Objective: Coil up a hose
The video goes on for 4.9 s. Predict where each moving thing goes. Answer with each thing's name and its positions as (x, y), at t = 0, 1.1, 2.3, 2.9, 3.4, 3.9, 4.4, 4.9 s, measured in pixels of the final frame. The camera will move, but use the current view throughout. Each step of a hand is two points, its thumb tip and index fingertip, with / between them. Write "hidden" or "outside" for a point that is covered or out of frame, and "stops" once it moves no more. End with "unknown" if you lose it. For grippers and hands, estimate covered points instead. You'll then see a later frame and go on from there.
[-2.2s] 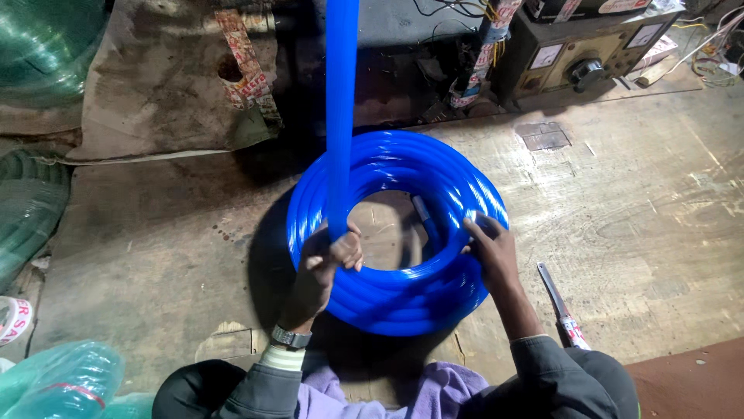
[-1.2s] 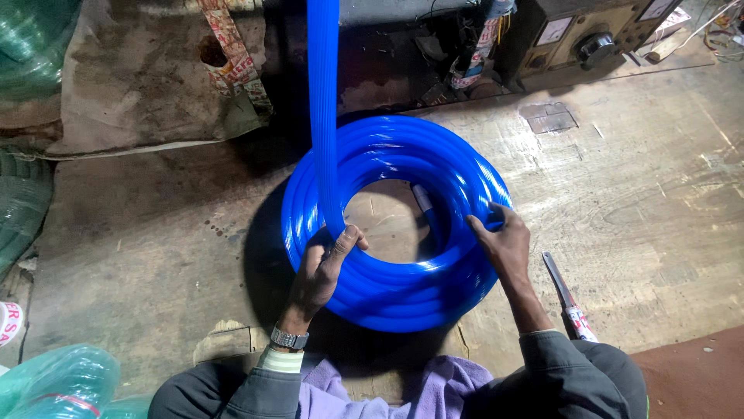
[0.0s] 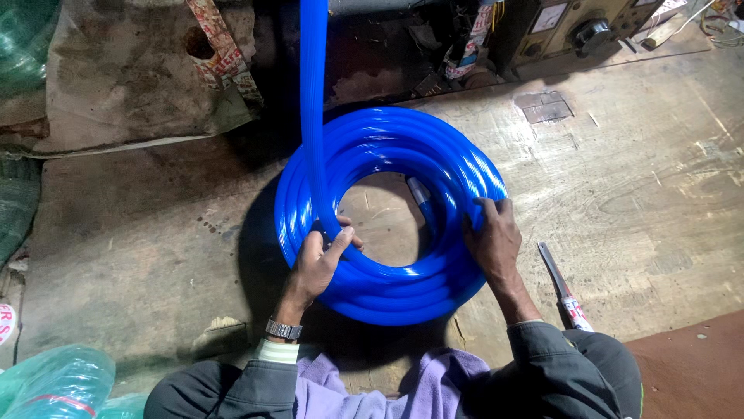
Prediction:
blue plastic hose: (384, 145) (387, 146) (377, 150) (374, 151) (366, 152) (363, 148) (352, 154) (344, 156)
left hand: (348, 229)/(357, 243) (309, 206)/(296, 206) (327, 213)/(305, 191) (323, 221)/(310, 198) (325, 222)/(318, 199) (325, 221)/(323, 203) (322, 223)/(321, 204) (320, 221)/(315, 202)
right hand: (465, 217)/(475, 202) (420, 278)/(417, 268) (389, 288)/(387, 277) (373, 287)/(373, 269) (348, 275)/(346, 262) (367, 211)/(359, 198) (377, 27)/(383, 12) (450, 22)/(462, 4)

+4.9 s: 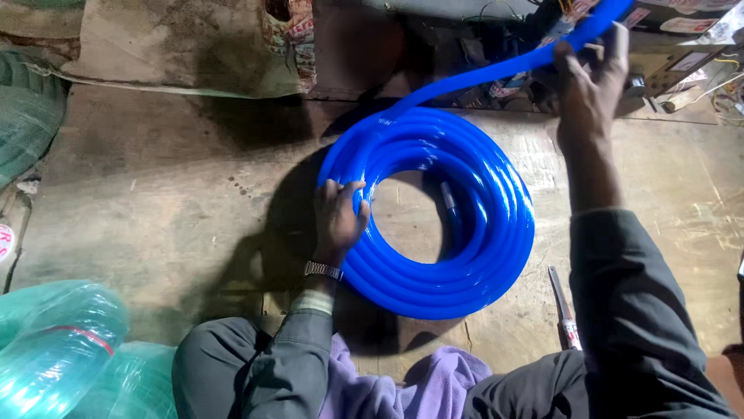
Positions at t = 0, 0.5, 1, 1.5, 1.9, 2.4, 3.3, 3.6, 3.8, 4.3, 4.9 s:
blue plastic hose: (414, 145) (417, 146) (418, 144) (418, 143) (418, 144) (421, 141) (423, 141) (421, 142) (420, 143) (427, 147) (444, 154)
left hand: (365, 204)/(363, 184) (361, 202)/(361, 183) (360, 203)/(361, 187) (359, 203)/(360, 189) (361, 205)/(360, 191) (361, 204)/(362, 189) (359, 203)/(361, 188) (353, 192)/(355, 179) (334, 187)/(344, 170) (361, 206)/(368, 199) (410, 257)/(395, 258)
right hand: (562, 42)/(580, 29) (573, 87)/(591, 81) (540, 120)/(560, 106) (537, 140)/(556, 128) (512, 153)/(533, 140) (520, 160)/(536, 155) (507, 176)/(526, 176) (502, 184)/(523, 182) (507, 188)/(524, 183) (542, 194)/(566, 171) (520, 235)/(544, 224)

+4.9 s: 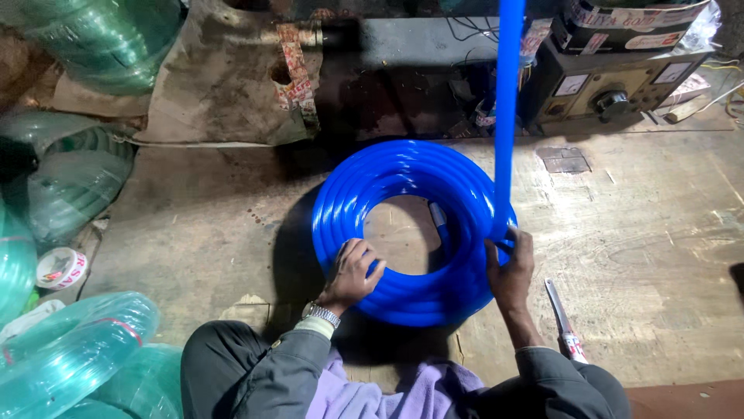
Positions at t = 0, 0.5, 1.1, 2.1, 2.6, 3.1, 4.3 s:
blue plastic hose: (407, 171) (416, 173) (430, 177) (416, 183) (407, 177) (400, 174) (416, 178)
left hand: (386, 263)/(374, 265) (380, 260)/(372, 266) (441, 198)/(423, 170) (387, 255)/(396, 245) (360, 252)/(370, 239) (359, 248)/(362, 235) (381, 248)/(341, 250)
right hand: (486, 238)/(505, 226) (482, 248)/(499, 236) (475, 263)/(480, 249) (475, 266)/(468, 237) (471, 266)/(470, 234) (473, 266)/(467, 232) (464, 259)/(465, 227)

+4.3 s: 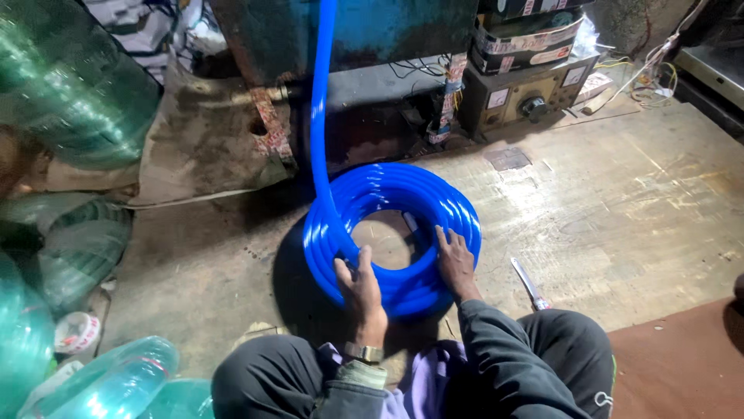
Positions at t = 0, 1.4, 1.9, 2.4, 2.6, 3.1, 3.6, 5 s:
left hand: (366, 241)/(336, 255) (344, 226)/(326, 213) (329, 221)/(316, 210) (332, 230)/(317, 213) (334, 230)/(319, 211) (342, 227)/(331, 207) (345, 235)/(348, 228) (345, 231)/(350, 224)
right hand: (442, 252)/(437, 225) (448, 248)/(443, 241) (402, 281)/(398, 271) (401, 279)/(403, 270) (403, 277)/(401, 268) (400, 280)/(395, 270) (412, 263)/(412, 262) (369, 62)/(373, 48)

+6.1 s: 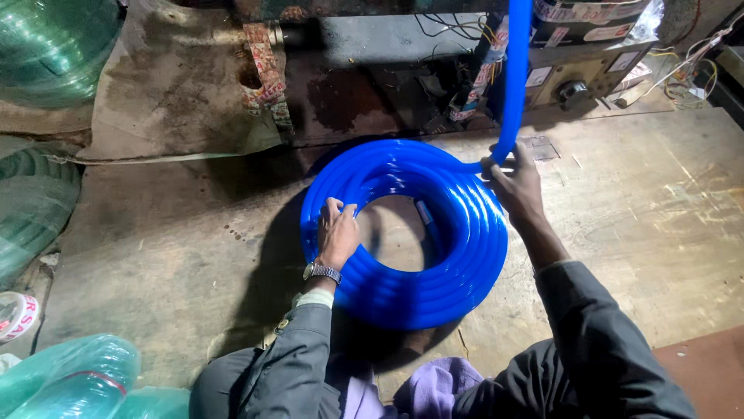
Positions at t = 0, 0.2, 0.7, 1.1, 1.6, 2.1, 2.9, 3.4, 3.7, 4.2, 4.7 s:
left hand: (351, 221)/(355, 208) (350, 222)/(354, 208) (349, 221)/(354, 209) (350, 221)/(353, 209) (374, 240)/(375, 241) (386, 258)/(375, 266) (394, 243)/(390, 241) (406, 217)/(416, 204) (390, 211)/(395, 213) (392, 235)/(398, 238) (349, 178)/(353, 169)
right hand: (486, 160)/(494, 147) (515, 167)/(527, 153) (509, 196)/(517, 184) (488, 202)/(499, 192) (469, 217)/(484, 209) (458, 238)/(464, 223) (458, 249)/(451, 233) (458, 252)/(464, 214) (473, 220)/(476, 211) (456, 226)/(468, 222) (461, 226)/(473, 221)

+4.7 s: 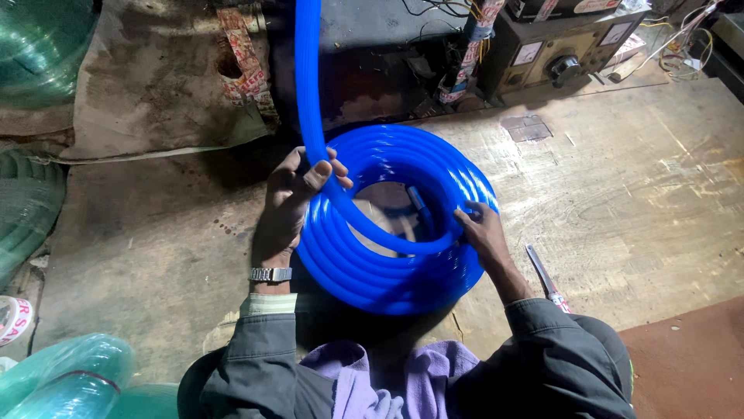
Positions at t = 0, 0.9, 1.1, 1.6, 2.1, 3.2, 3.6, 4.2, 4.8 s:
left hand: (332, 162)/(337, 154) (342, 167)/(342, 172) (337, 165)/(338, 174) (329, 173)/(325, 174) (330, 179)/(323, 176) (333, 194)/(313, 170) (338, 202)/(324, 176) (341, 204)/(334, 182) (344, 205)/(344, 188)
right hand: (455, 208)/(468, 203) (447, 226)/(462, 204) (449, 225)/(463, 203) (451, 223)/(459, 203) (411, 264)/(406, 242) (425, 269)/(418, 257) (409, 281)/(405, 255) (400, 281)/(395, 256) (395, 170)/(394, 140)

